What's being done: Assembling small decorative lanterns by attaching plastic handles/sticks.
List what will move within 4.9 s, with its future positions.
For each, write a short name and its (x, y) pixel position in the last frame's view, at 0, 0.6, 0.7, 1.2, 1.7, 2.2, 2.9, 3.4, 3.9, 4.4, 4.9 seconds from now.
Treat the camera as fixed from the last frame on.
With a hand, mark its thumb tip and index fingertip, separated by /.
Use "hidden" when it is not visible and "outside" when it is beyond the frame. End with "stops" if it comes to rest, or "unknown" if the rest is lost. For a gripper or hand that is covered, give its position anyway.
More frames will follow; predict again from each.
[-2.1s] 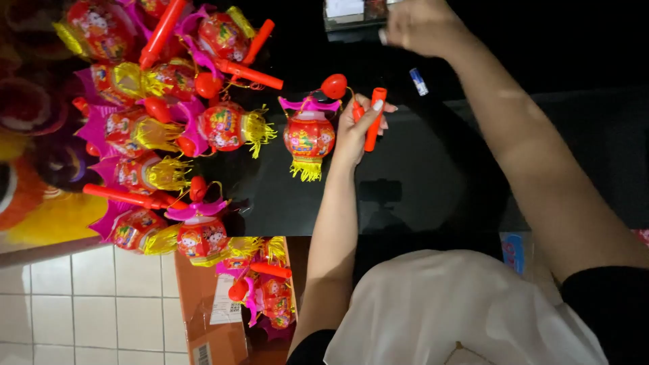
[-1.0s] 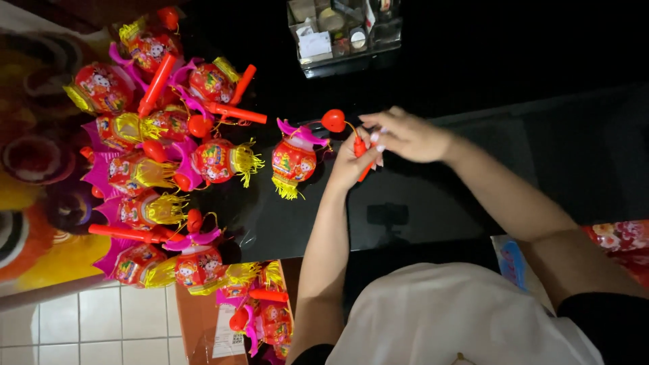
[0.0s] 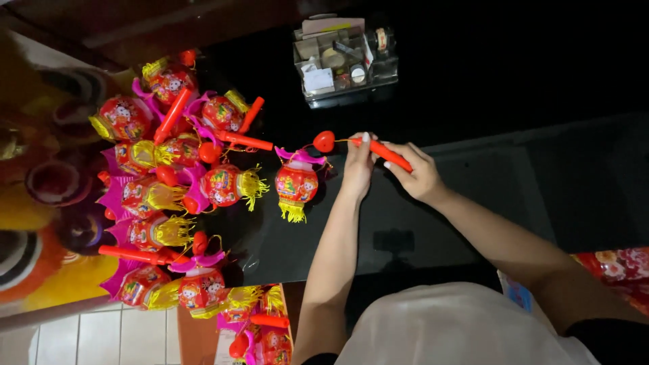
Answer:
red plastic handle tube: (390, 156) (381, 151) (390, 159) (391, 156) (396, 162) (399, 161) (395, 162) (391, 160) (397, 169) (394, 168) (389, 160)
left hand: (364, 136)/(370, 136) (372, 143)/(369, 131) (372, 145)/(369, 131) (379, 147)/(375, 136) (380, 148)/(379, 133) stops
right hand: (384, 162)/(382, 144) (392, 159)/(383, 146) (392, 154)/(379, 147) (387, 166)/(391, 159) (392, 163)/(397, 155) (399, 149)/(391, 147) (391, 168)/(394, 157) (387, 172)/(389, 155) (395, 156)/(383, 160) (393, 160)/(381, 167) (389, 165)/(381, 159)

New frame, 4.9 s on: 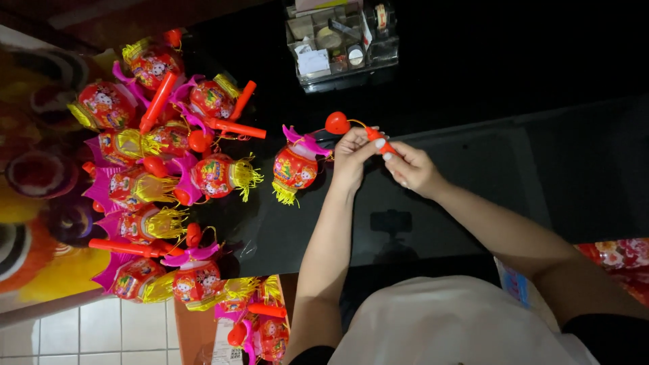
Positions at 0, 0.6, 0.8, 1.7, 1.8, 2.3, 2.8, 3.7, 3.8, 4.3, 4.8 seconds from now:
red lantern with pink roof and yellow tassel: (295, 166) (295, 166) (295, 166) (361, 193) (365, 202) (375, 203) (371, 196) (380, 198) (384, 202) (363, 186) (343, 179)
red plastic handle tube: (387, 150) (396, 151) (400, 148) (417, 160) (419, 170) (410, 175) (413, 175) (414, 167) (422, 172) (427, 172) (431, 177)
left hand: (381, 141)/(376, 131) (395, 145)/(388, 134) (357, 172)/(355, 156) (348, 197)/(354, 179) (352, 208)/(358, 179) (370, 212)/(372, 177) (380, 216)/(352, 177) (375, 220)/(367, 195) (374, 216)/(373, 204) (371, 216)/(360, 183) (314, 181)/(360, 175)
right hand: (388, 155)/(379, 149) (396, 140)/(394, 162) (403, 138)/(397, 161) (419, 142)/(402, 155) (418, 152)/(404, 163) (411, 162)/(402, 160) (405, 186)/(406, 178) (424, 183)/(409, 192) (431, 188)/(416, 198) (420, 182)/(434, 177) (430, 154)/(413, 171)

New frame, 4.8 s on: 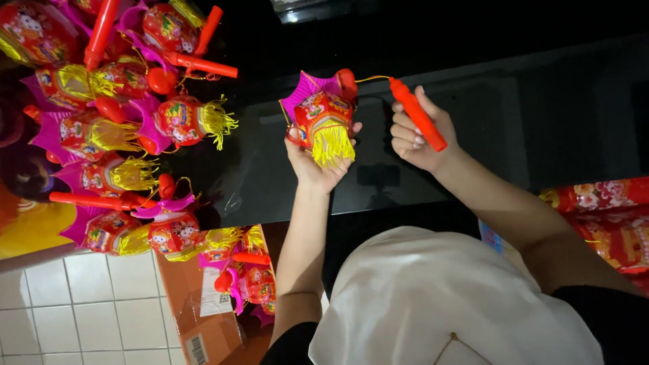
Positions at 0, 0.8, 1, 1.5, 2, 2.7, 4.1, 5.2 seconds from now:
red lantern with pink roof and yellow tassel: (322, 117) (363, 156) (367, 155) (308, 125) (273, 118) stops
red plastic handle tube: (419, 116) (415, 117) (408, 121) (393, 107) (384, 117) (384, 98) (388, 93) (389, 92)
left hand: (292, 122)/(343, 116) (354, 172)/(359, 172) (358, 182)/(363, 167) (326, 127)/(298, 120) (376, 99)/(375, 83) (362, 92)/(366, 76) (357, 90)/(358, 74) (357, 83)/(360, 72)
right hand: (419, 89)/(400, 109) (409, 151)/(398, 145) (403, 150)/(394, 148) (397, 91)/(380, 112) (383, 113)/(373, 108) (388, 106)/(393, 93) (401, 97)/(409, 104) (399, 94)/(400, 104)

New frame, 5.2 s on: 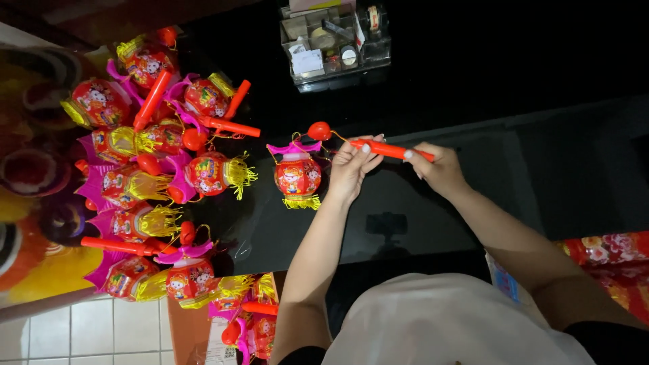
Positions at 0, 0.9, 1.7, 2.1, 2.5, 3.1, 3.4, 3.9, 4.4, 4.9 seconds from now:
red plastic handle tube: (396, 152) (396, 155) (356, 186) (386, 114) (362, 150) (361, 102) (361, 101) (381, 159) (380, 154) (383, 152)
blue and white battery: hidden (359, 140) (351, 154) (356, 155) hidden hidden hidden (357, 108) stops
blue and white battery: hidden hidden hidden (364, 158) hidden hidden hidden (364, 103) stops
left hand: (368, 145)/(371, 136) (349, 134)/(360, 134) (338, 135)/(353, 132) (345, 133)/(361, 132) (344, 136)/(354, 131) (344, 131)/(345, 128) (352, 132)/(348, 123) (359, 135)/(356, 129) (354, 139)/(351, 131) (358, 143)/(353, 131)
right hand: (406, 154)/(407, 162) (400, 164)/(404, 152) (348, 193)/(343, 179) (395, 88)/(387, 90) (352, 159)/(357, 141) (358, 113)/(360, 92) (354, 109)/(357, 85) (387, 175)/(385, 167) (390, 161)/(391, 159) (398, 157)/(400, 156)

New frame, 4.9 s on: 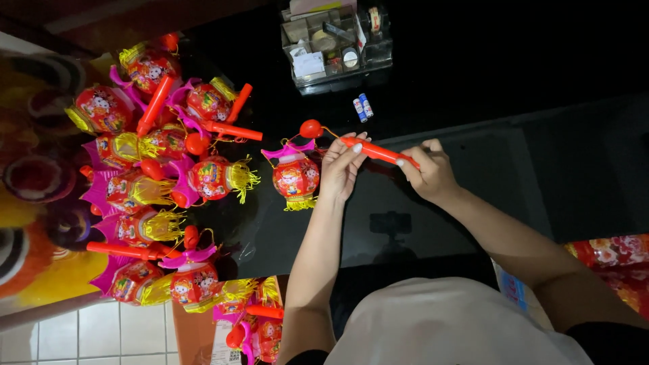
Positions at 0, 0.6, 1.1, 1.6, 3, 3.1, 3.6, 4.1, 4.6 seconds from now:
red lantern with pink roof and yellow tassel: (295, 176) (295, 176) (295, 176) (295, 176) (295, 176) (295, 176) (303, 171) (343, 210) (371, 215)
red plastic handle tube: (385, 155) (380, 153) (384, 155) (386, 153) (387, 159) (388, 159) (389, 162) (402, 168) (416, 179)
left hand: (360, 147)/(355, 134) (360, 148)/(353, 134) (360, 146)/(354, 135) (359, 146)/(353, 135) (364, 153)/(356, 138) (364, 153)/(356, 137) (321, 167)/(285, 152) (333, 208)/(331, 197) (369, 216)/(366, 194)
right hand: (401, 160)/(403, 159) (398, 159)/(404, 166) (396, 159)/(405, 165) (396, 158)/(400, 154) (398, 152)/(421, 186) (398, 152)/(421, 186) (402, 162)/(406, 171) (409, 189)/(403, 182) (423, 193)/(410, 186)

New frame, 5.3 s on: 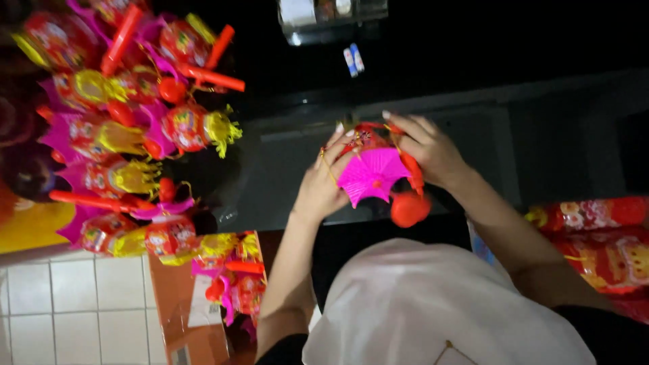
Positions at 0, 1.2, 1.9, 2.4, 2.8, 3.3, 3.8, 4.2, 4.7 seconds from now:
red lantern with pink roof and yellow tassel: (370, 162) (213, 283) (209, 275) stops
red plastic handle tube: (410, 165) (240, 244) (233, 259) stops
red lantern with pink roof and yellow tassel: (170, 235) (170, 235) (170, 235) (179, 218) (203, 187) (344, 161) (383, 158) (378, 173) (382, 213)
red plastic handle tube: (88, 201) (88, 201) (88, 201) (88, 201) (177, 165) (316, 109) (337, 90) (336, 93) hidden
left hand: (364, 178)/(359, 150) (204, 282)/(219, 276) (230, 246)/(171, 267) (208, 223)/(155, 219) (245, 184)/(176, 175) (353, 178)/(329, 146) (373, 160)/(369, 132) (360, 178)/(373, 142) (365, 243)/(392, 165)
right hand: (391, 152)/(391, 139) (257, 248)/(241, 239) (259, 285)/(237, 267) (331, 172)/(317, 154) (369, 145)/(360, 122) (452, 126)/(450, 101) (445, 153)/(448, 119) (448, 162)/(459, 118) (419, 189)/(400, 140)

